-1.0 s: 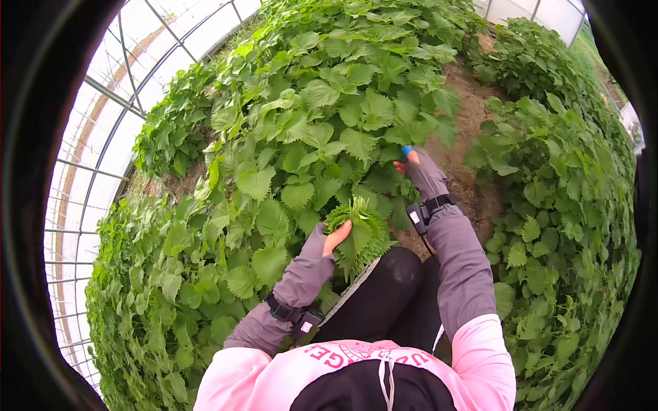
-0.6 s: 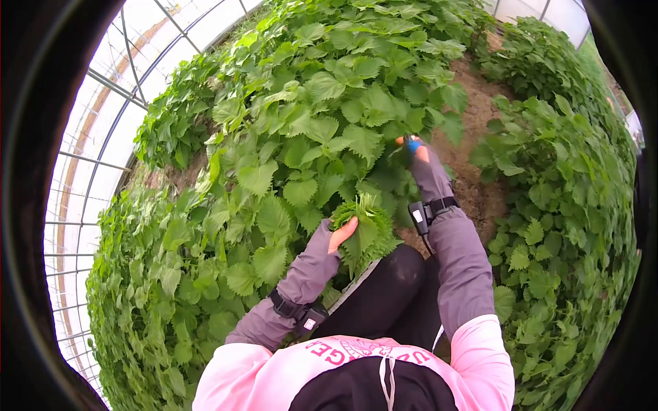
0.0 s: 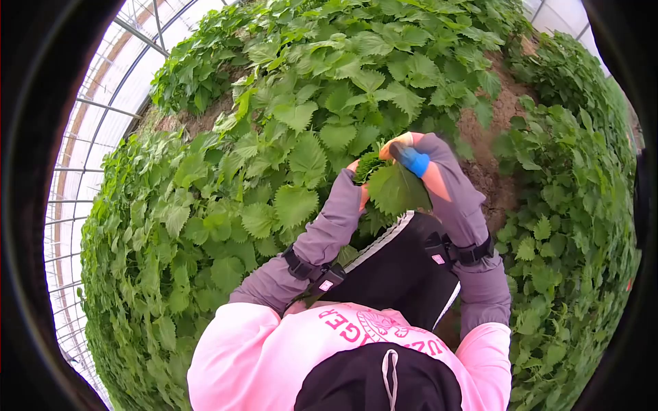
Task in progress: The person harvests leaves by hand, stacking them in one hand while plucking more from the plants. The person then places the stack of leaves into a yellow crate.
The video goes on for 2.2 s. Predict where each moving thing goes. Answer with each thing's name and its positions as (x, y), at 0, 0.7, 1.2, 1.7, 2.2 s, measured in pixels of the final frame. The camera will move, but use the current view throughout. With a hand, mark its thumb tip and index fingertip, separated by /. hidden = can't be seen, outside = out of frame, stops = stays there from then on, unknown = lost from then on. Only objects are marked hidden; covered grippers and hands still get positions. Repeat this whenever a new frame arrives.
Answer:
stack of green leaves: (372, 171) (381, 210) (374, 192) (373, 177) (379, 182)
single green serrated leaf: (396, 188) (377, 190) (386, 200) (384, 196) (384, 188)
left hand: (378, 174)/(382, 162) (345, 177)/(361, 175) (368, 189)/(374, 182) (375, 176)/(379, 165) (371, 173)/(374, 165)
right hand: (401, 148)/(390, 157) (386, 158)/(375, 162) (387, 159)/(381, 152) (383, 172)/(381, 142) (417, 99)/(412, 94)

